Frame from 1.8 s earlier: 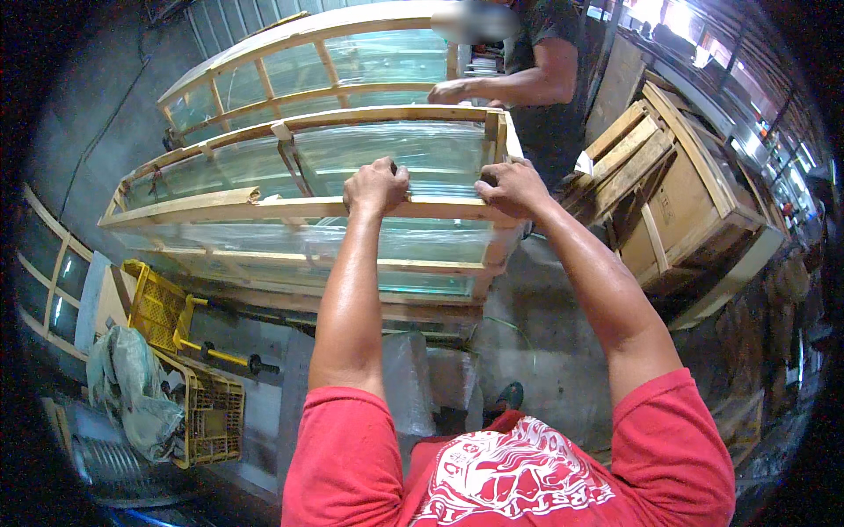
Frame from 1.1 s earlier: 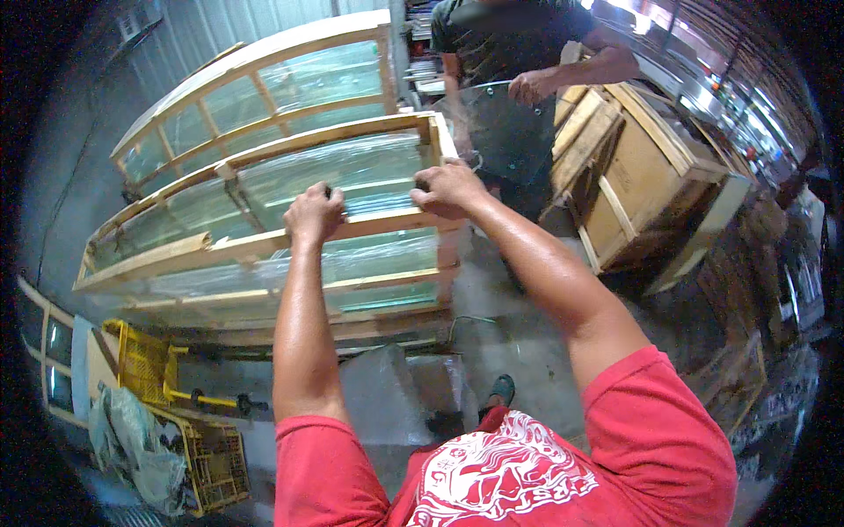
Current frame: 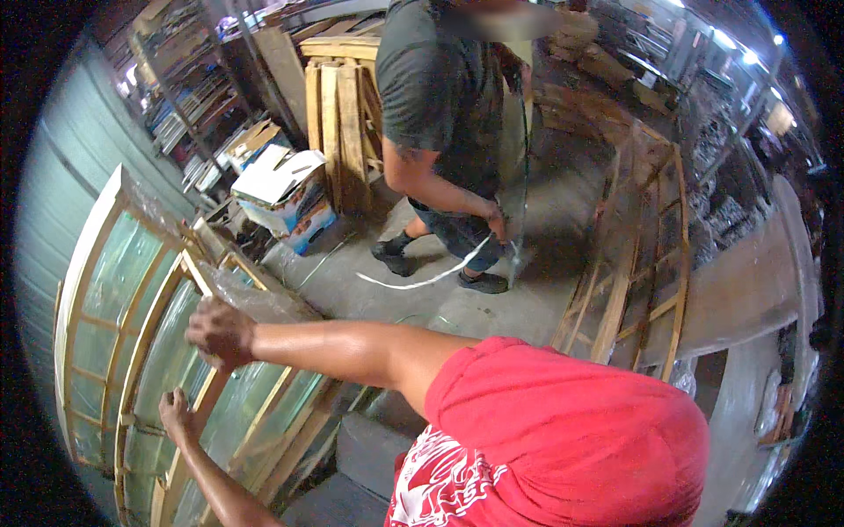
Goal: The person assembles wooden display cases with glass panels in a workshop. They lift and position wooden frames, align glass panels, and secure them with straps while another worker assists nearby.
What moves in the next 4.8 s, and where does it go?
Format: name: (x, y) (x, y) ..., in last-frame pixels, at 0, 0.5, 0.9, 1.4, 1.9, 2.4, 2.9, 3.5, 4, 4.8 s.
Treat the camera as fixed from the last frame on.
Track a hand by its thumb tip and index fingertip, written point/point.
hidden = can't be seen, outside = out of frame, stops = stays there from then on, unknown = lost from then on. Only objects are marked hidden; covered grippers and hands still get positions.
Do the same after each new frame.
left hand: (175, 389)/(174, 396) (178, 378)/(174, 376) (176, 371)/(175, 373) (179, 370)/(176, 368) (180, 377)/(178, 377) (182, 373)/(178, 373) (181, 377)/(178, 376) (184, 374)/(180, 374) (178, 374)/(176, 375) (174, 368)/(172, 367)
right hand: (207, 355)/(201, 342) (464, 417)/(462, 407) (527, 449)/(534, 443) (543, 438)/(548, 435) (542, 427)/(549, 421) (546, 431)/(552, 427) (546, 427)/(551, 422) (542, 430)/(548, 425) (543, 425)/(546, 421) (536, 431)/(541, 425)

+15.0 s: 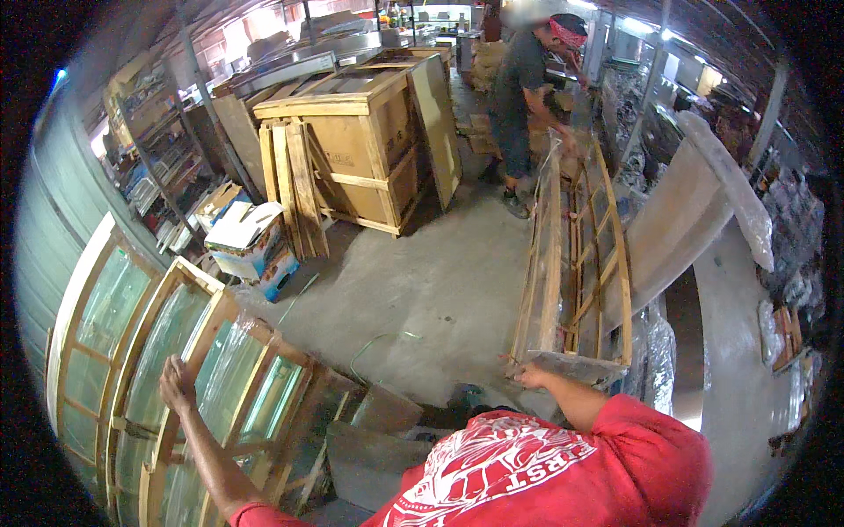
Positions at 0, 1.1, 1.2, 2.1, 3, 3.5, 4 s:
left hand: (176, 361)/(174, 365) (160, 370)/(164, 381) (161, 371)/(164, 383) (161, 363)/(165, 369) (159, 365)/(165, 371) (158, 367)/(166, 372) (153, 374)/(162, 375)
right hand: (512, 379)/(516, 375) (535, 328)/(534, 318) (553, 370)/(554, 360) (547, 365)/(550, 363) (541, 364)/(544, 368) stops

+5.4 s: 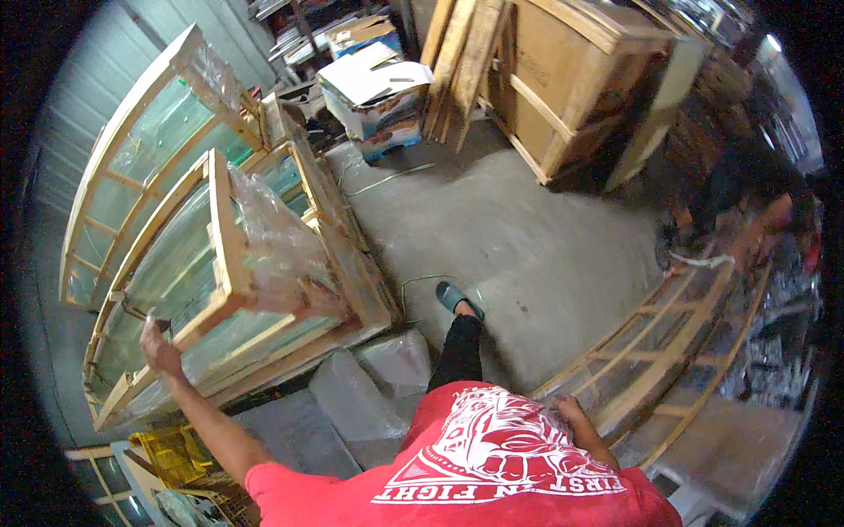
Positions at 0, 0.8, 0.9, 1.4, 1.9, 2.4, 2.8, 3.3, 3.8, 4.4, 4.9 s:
left hand: (152, 325)/(156, 318) (164, 422)/(184, 430) (175, 389)/(201, 407) (214, 355)/(216, 397) (213, 338)/(225, 377) (490, 366)/(490, 352) (480, 473)/(480, 464) (495, 504)/(497, 502) outside outside outside
right hand: (551, 402)/(550, 401) (450, 147)/(451, 151) (450, 136)/(451, 140) (421, 134)/(423, 137) (396, 157)/(400, 160) (404, 227)/(403, 229) (392, 351)/(391, 350) (332, 511)/(327, 504) outside outside outside

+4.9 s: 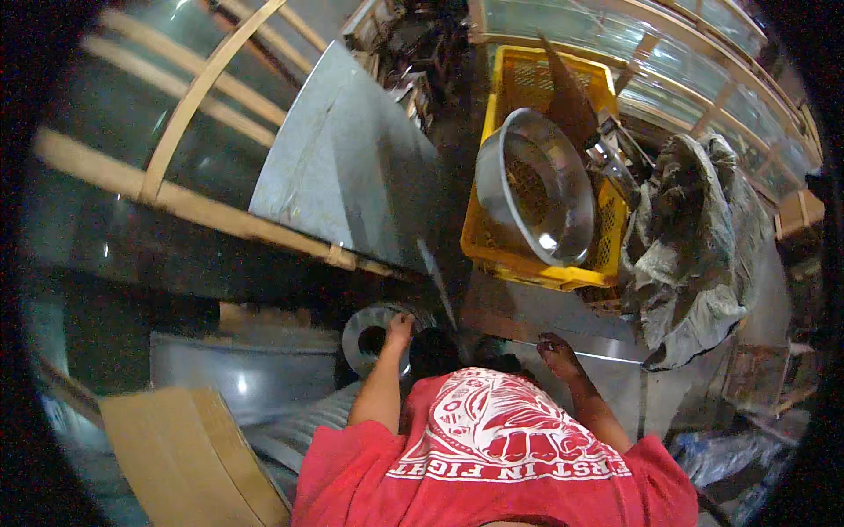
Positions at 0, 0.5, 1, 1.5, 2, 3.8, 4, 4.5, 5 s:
white strap: hidden hidden hidden hidden hidden (529, 64) (526, 70) (526, 69) (527, 86)
left hand: (411, 315)/(409, 316) (388, 232)/(383, 232) (411, 205)/(412, 205) outside outside (498, 65)/(499, 69) (494, 69)/(493, 73) (500, 86)/(503, 89) (509, 105)/(510, 108)
right hand: (542, 353)/(541, 341) (539, 378)/(543, 376) (563, 361)/(554, 365) (693, 174)/(717, 191) outside outside (484, 9)/(488, 18) (503, 64)/(508, 77) (502, 83)/(505, 94)

